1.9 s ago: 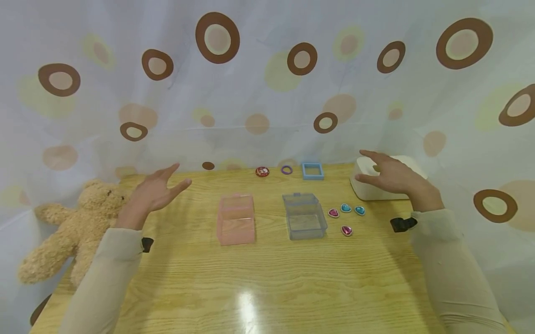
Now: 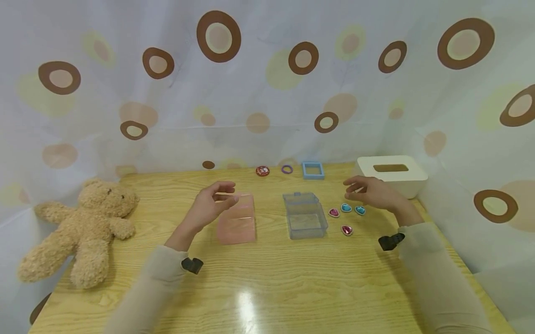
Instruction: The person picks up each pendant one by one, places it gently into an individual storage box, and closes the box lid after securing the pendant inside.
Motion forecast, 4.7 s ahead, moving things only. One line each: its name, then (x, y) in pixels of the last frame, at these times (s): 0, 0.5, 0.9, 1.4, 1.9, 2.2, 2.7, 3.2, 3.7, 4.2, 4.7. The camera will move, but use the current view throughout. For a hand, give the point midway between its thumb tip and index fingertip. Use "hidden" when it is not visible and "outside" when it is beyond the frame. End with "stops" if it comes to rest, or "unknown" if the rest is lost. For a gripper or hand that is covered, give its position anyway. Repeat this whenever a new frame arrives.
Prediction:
blue teardrop pendant: (346, 208) (346, 208) (346, 208) (346, 208) (346, 207) (345, 208) (345, 209) (345, 205) (336, 200) (322, 201) (312, 208)
left hand: (245, 190) (265, 197) (281, 205) (291, 212) (299, 217) stops
right hand: (347, 189) (349, 193) (348, 198) (347, 202) (347, 206) (347, 207) (346, 208) (347, 205) (339, 201) (325, 201) (316, 207)

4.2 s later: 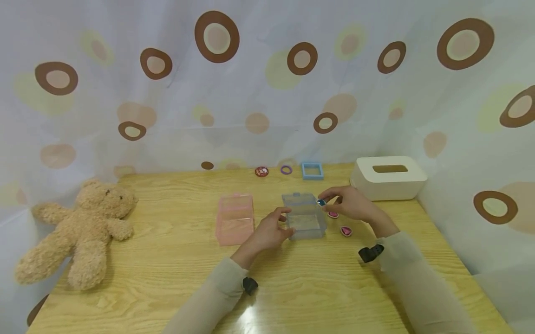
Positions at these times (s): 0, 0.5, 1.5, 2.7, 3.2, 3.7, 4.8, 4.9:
blue teardrop pendant: (321, 202) (311, 209) (307, 221) (308, 225) stops
right hand: (324, 202) (315, 207) (310, 220) (312, 214) (325, 201) (338, 198) (358, 202) (360, 203)

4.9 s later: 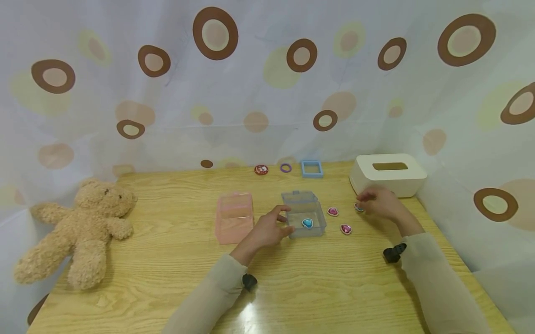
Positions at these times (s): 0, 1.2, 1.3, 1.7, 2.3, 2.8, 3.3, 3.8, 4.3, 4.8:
blue teardrop pendant: (359, 208) (357, 207) (357, 207) (357, 208) (355, 205) (348, 203) (340, 201) (326, 202) (315, 206) (309, 213)
right hand: (360, 201) (359, 206) (359, 206) (358, 207) (357, 205) (350, 203) (343, 201) (328, 202) (318, 206) (312, 212)

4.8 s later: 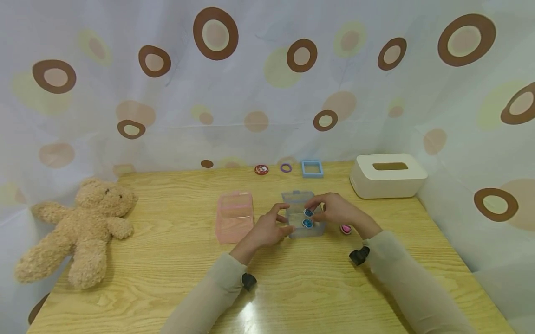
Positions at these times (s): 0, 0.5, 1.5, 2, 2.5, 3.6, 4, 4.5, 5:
left hand: (297, 213) (297, 214) (294, 214) (281, 214) (264, 211) (228, 208) (228, 212) stops
right hand: (312, 212) (311, 215) (323, 200) (328, 197) (331, 198) (335, 203) (335, 207) stops

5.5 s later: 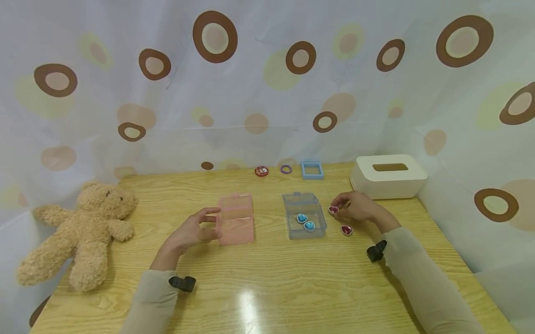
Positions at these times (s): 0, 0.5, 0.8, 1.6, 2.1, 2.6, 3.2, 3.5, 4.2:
magenta teardrop pendant: (334, 210) (332, 202) (330, 199) (309, 198) (292, 201) (274, 205) (250, 215) (245, 220) (240, 225)
right hand: (337, 209) (336, 203) (334, 200) (314, 199) (297, 202) (280, 205) (257, 215) (253, 220) (248, 224)

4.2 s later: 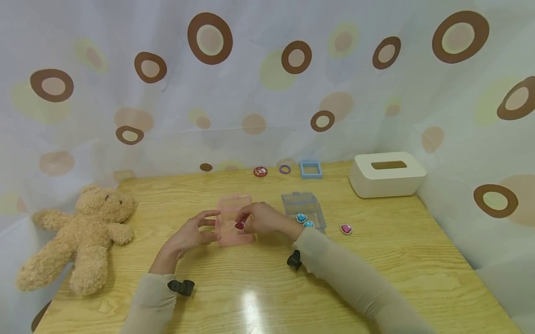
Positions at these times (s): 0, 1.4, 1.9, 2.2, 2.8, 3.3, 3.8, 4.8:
right hand: (247, 225) (245, 226) (247, 222) (250, 219) (269, 211) (287, 205) (309, 199) (339, 214)

